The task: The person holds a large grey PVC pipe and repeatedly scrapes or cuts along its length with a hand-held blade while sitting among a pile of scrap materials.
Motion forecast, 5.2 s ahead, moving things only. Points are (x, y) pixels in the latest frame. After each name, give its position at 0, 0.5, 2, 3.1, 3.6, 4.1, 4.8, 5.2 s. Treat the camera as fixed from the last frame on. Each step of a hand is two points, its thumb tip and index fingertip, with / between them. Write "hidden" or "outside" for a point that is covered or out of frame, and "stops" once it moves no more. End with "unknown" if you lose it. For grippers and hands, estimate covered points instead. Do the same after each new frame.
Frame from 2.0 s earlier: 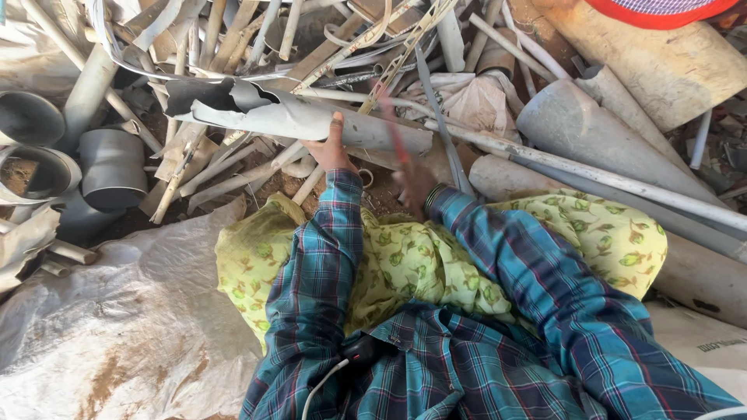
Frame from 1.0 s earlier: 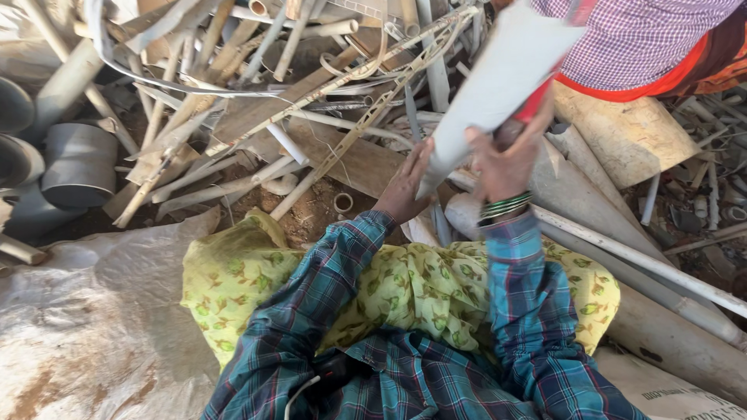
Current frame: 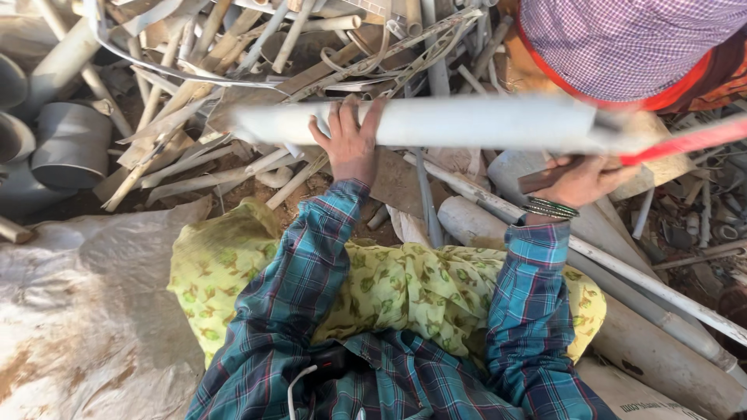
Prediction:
large grey broken PVC pipe: (426, 124) (278, 97) (295, 117) (294, 113) (292, 112) (311, 120) stops
red blade with wooden handle: (648, 153) (511, 149) (387, 153) (382, 139) (398, 167) (372, 129) (376, 142) (370, 136)
left hand: (371, 138)/(377, 101) (320, 116)/(351, 92) (322, 141)/(297, 116) (325, 150)/(312, 102) (327, 146)/(318, 110) (335, 156)/(325, 116) (335, 145)/(326, 115) (340, 144)/(325, 113)
right hand: (602, 140)/(640, 148) (492, 142)/(501, 144) (378, 174)/(380, 176) (379, 168)/(380, 173) (381, 176)/(383, 177) (371, 168)/(373, 165) (366, 173)/(368, 175) (365, 172)/(366, 169)

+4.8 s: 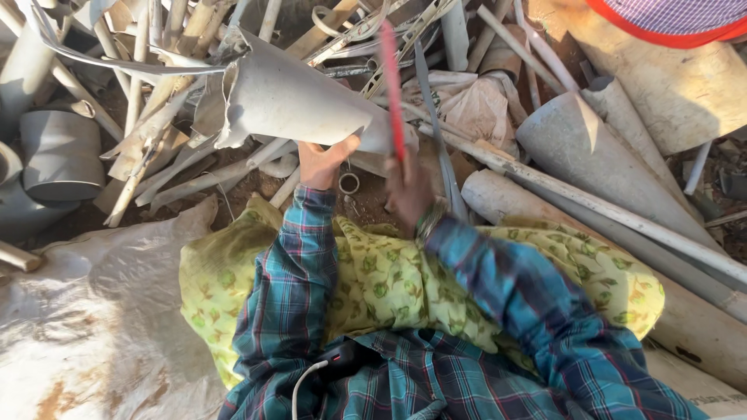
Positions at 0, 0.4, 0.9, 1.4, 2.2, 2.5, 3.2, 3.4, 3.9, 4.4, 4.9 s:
large grey broken PVC pipe: (317, 107) (322, 104) (297, 93) (292, 93) (307, 94) (300, 90) (297, 85) (316, 92) (277, 83) (272, 88) (299, 74)
red blade with wooden handle: (397, 123) (390, 117) (387, 120) (413, 145) (405, 140) (408, 146) (393, 130) (390, 127) (359, 118) (409, 152) (389, 130)
left hand: (354, 136)/(340, 101) (359, 136)/(338, 99) (338, 121)/(315, 95) (337, 119)/(312, 94) (353, 120)/(334, 100) (357, 115)/(326, 95) (349, 110)/(304, 90) (365, 114)/(321, 92) (321, 104)/(275, 89) (325, 101)/(279, 87) (349, 105)/(297, 82)
right hand: (388, 158)/(391, 159) (387, 158)/(388, 154) (388, 157)/(388, 157) (389, 157)/(394, 158) (388, 156)/(392, 154) (388, 161)/(392, 157) (380, 162)/(385, 157) (380, 162)/(383, 156) (372, 165)/(377, 157) (386, 166)/(390, 163) (377, 163)/(381, 155)

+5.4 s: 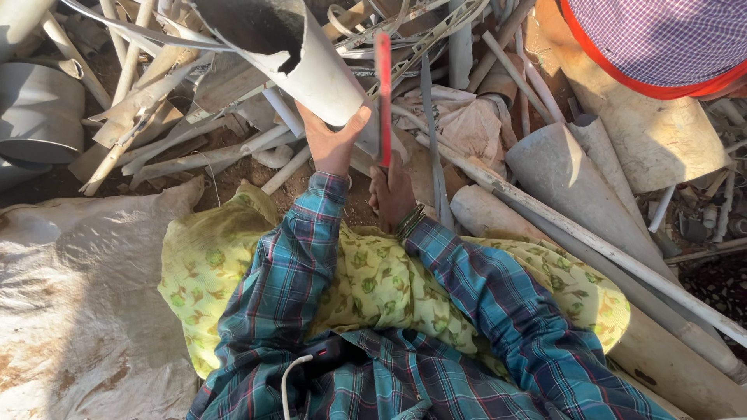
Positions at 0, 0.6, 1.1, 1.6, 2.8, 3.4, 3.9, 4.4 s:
large grey broken PVC pipe: (317, 77) (285, 86) (288, 80) (309, 87) (287, 94) (301, 84) (291, 86) (314, 83)
red blade with wooden handle: (385, 126) (384, 152) (361, 131) (405, 159) (407, 161) (375, 116) (404, 147) (402, 138)
left hand: (365, 114)/(314, 83) (337, 102)/(274, 89) (341, 109)/(283, 91) (366, 120)/(310, 101) (356, 119)/(301, 108) (362, 119)/(313, 100) (358, 117)/(319, 95) (366, 126)/(340, 98)
right hand: (382, 176)/(388, 166) (373, 178)/(377, 172) (371, 174)/(376, 169) (390, 165)/(399, 164) (388, 172)/(391, 171) (380, 168)/(382, 162) (388, 164)/(391, 164) (390, 158)/(392, 156)

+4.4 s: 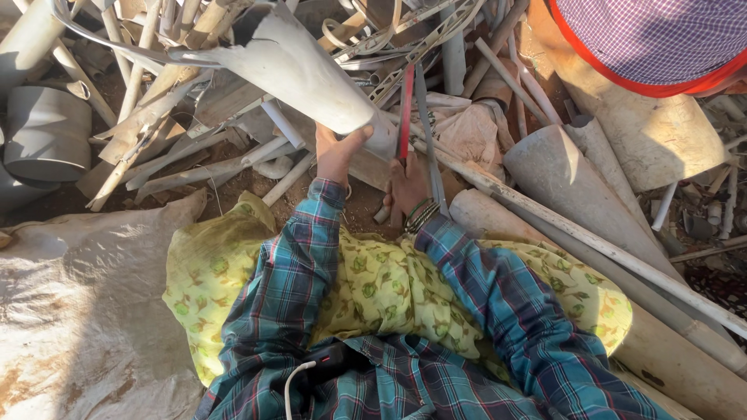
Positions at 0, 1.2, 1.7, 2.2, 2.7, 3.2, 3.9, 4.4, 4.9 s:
large grey broken PVC pipe: (315, 86) (272, 101) (273, 90) (285, 90) (301, 97) (304, 89) (313, 91) (298, 91) (297, 87)
red blade with wooden handle: (403, 140) (374, 137) (388, 132) (414, 152) (393, 138) (380, 114) (380, 116) (399, 144) (407, 158)
left hand: (367, 128)/(341, 101) (340, 115)/(300, 107) (347, 118)/(290, 115) (359, 120)/(316, 108) (363, 122)/(324, 108) (365, 123)/(329, 108) (371, 123)/(327, 107) (362, 121)/(315, 102) (360, 117)/(307, 104)
right hand: (391, 160)/(393, 158) (377, 175)/(380, 169) (385, 173)/(390, 172) (390, 167)/(394, 169) (385, 168)/(388, 165) (386, 168)/(389, 163) (384, 169)/(383, 160) (384, 170)/(388, 166) (384, 172)/(388, 167)

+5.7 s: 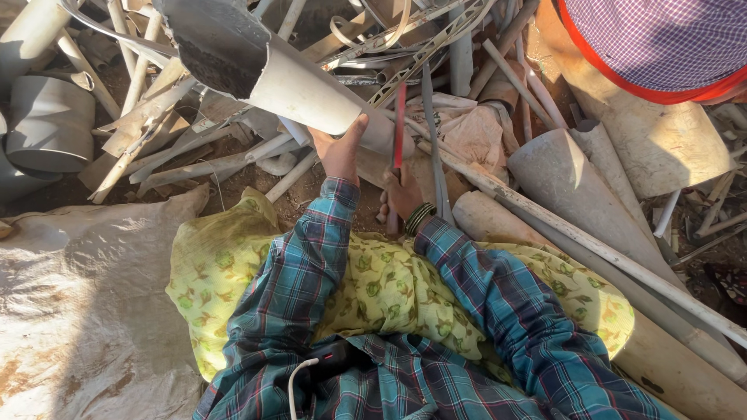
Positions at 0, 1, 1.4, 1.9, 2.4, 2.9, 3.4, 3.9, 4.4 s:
large grey broken PVC pipe: (296, 89) (277, 87) (276, 85) (279, 90) (253, 82) (263, 94) (270, 91) (279, 81) (276, 96)
red blade with wooden handle: (397, 154) (397, 171) (398, 170) (381, 145) (364, 136) (399, 155) (392, 160) (359, 131) (383, 178)
left hand: (365, 118)/(320, 103) (345, 114)/(300, 98) (345, 110)/(290, 100) (350, 110)/(293, 101) (331, 109)/(280, 100) (326, 108)/(290, 100) (335, 112)/(284, 104) (338, 118)/(284, 105) (345, 109)/(279, 103)
right hand: (384, 173)/(386, 172) (381, 182)/(384, 178) (377, 182)/(379, 176) (374, 181)/(376, 175) (373, 181)/(375, 176) (379, 175)/(384, 174) (377, 181)/(381, 178) (371, 184)/(374, 176) (375, 189)/(378, 188)

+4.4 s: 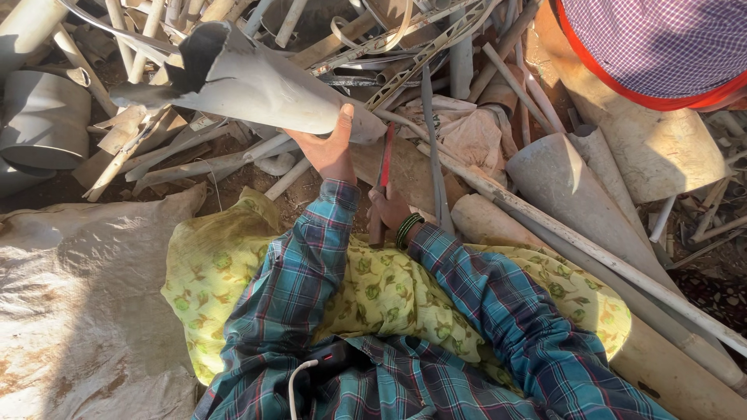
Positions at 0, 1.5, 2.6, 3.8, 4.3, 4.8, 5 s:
large grey broken PVC pipe: (278, 93) (304, 75) (283, 78) (292, 91) (286, 79) (287, 89) (285, 93)
red blade with wooden handle: (384, 177) (392, 139) (403, 155) (390, 149) (360, 120) (395, 146) (379, 137)
left hand: (346, 108)/(280, 101) (366, 113)/(313, 87) (353, 110)/(301, 89) (359, 112)/(310, 96) (353, 114)/(301, 97) (354, 111)/(308, 96) (352, 112)/(302, 99)
right hand: (375, 188)/(378, 188) (381, 173)/(385, 167) (380, 174)/(383, 169) (381, 175)/(382, 172) (373, 175)/(376, 173) (380, 173)/(383, 168) (374, 175)/(376, 170)

